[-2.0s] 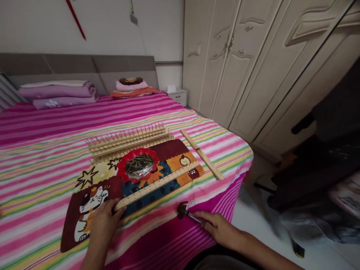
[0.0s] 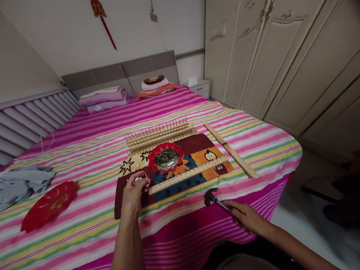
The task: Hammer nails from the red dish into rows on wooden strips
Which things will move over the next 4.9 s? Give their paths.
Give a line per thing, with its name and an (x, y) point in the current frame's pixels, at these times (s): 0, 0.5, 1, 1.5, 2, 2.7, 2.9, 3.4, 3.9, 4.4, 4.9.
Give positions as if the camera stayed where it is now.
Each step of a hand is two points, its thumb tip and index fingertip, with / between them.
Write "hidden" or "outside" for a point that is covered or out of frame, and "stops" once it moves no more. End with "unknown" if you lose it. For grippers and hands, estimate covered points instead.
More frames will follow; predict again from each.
claw hammer: (220, 203) (221, 204) (221, 203) (221, 204) (221, 203) (171, 185) (162, 185) (213, 208) (221, 204) stops
metal nail: (146, 175) (152, 190) (154, 189) (152, 186) (154, 186) (155, 186) (155, 187) hidden hidden hidden hidden
metal nail: hidden hidden hidden hidden hidden hidden hidden hidden hidden (162, 161) (145, 180)
left hand: (150, 177)/(145, 172) (151, 192)/(149, 187) (153, 187)/(150, 185) (152, 183)/(151, 182) (154, 184)/(153, 182) (155, 186)/(156, 188) (155, 187)/(157, 189) (151, 186)/(151, 183) (165, 166)/(168, 166) (163, 161)/(162, 161) (146, 180)/(144, 176)
right hand: (228, 208)/(220, 203) (229, 208)/(220, 201) (229, 209)/(221, 201) (229, 208)/(221, 201) (229, 208)/(222, 200) (180, 191)/(168, 183) (168, 188)/(156, 182) (222, 213)/(210, 205) (229, 208)/(220, 200) stops

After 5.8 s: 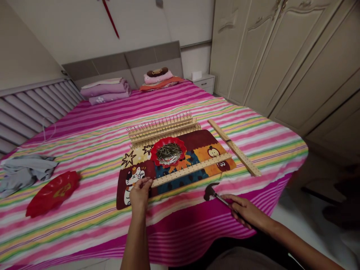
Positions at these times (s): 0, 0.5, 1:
claw hammer: (221, 199) (221, 200) (172, 183)
right hand: (231, 205)/(221, 195) (229, 205)/(221, 195) (182, 189)/(170, 182)

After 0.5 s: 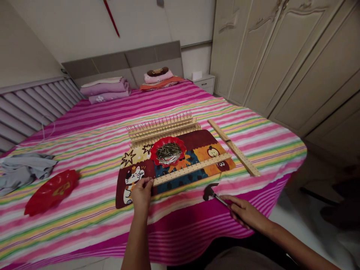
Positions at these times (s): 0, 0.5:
claw hammer: (220, 200) (172, 182)
right hand: (228, 205)/(220, 195) (182, 189)/(170, 182)

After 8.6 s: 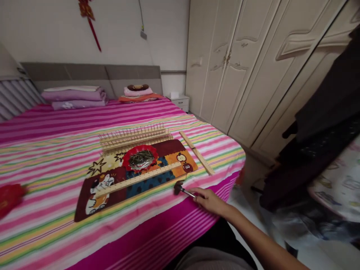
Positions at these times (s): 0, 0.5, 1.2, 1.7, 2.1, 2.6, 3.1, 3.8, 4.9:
claw hammer: (188, 193) (193, 193) (193, 192) (193, 192) (194, 191) (195, 190) (195, 189) (199, 181) (199, 189)
metal nail: hidden hidden hidden hidden (152, 151) (172, 165) (177, 163) (178, 163) hidden
right hand: (194, 200)/(186, 193) (200, 196)/(193, 193) (199, 194)/(193, 193) (199, 194)/(192, 192) (200, 193)/(192, 191) (202, 193)/(193, 189) (202, 193)/(192, 187) (205, 186)/(197, 179) (203, 191)/(196, 186)

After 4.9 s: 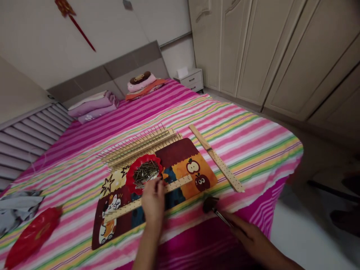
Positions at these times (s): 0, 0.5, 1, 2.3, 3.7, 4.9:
claw hammer: (222, 217) (222, 215) (222, 215) (224, 216) (212, 206) (221, 215)
metal nail: hidden hidden (141, 176) (182, 181) (186, 181) hidden
left hand: (161, 182)/(162, 179) (148, 184)/(149, 185) (143, 175)/(139, 177) (183, 180)/(181, 181) (184, 184)/(186, 183) (150, 183)/(151, 185)
right hand: (228, 224)/(218, 210) (229, 223)/(219, 211) (229, 223)/(218, 210) (232, 225)/(219, 212) (221, 216)/(207, 198) (229, 223)/(217, 206)

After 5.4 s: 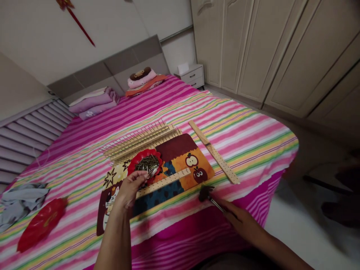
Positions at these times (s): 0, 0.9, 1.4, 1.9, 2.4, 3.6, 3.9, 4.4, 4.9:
claw hammer: (216, 204) (217, 204) (218, 204) (218, 204) (218, 204) (187, 179) (200, 187) (219, 204) (219, 204)
metal nail: (148, 174) (176, 181) (176, 175) (177, 175) (177, 175) (178, 176) (178, 176) hidden hidden
left hand: (150, 175)/(147, 174) (177, 182)/(174, 178) (176, 175)/(175, 174) (177, 175)/(176, 174) (177, 175)/(176, 174) (178, 178)/(180, 178) (179, 178)/(181, 178) (148, 177)/(149, 175) (147, 177)/(149, 179)
right hand: (223, 210)/(213, 196) (225, 211)/(213, 196) (226, 211)/(213, 196) (225, 212)/(213, 196) (226, 212)/(213, 196) (195, 187)/(183, 176) (209, 197)/(196, 183) (225, 211)/(215, 200) (226, 211)/(215, 200)

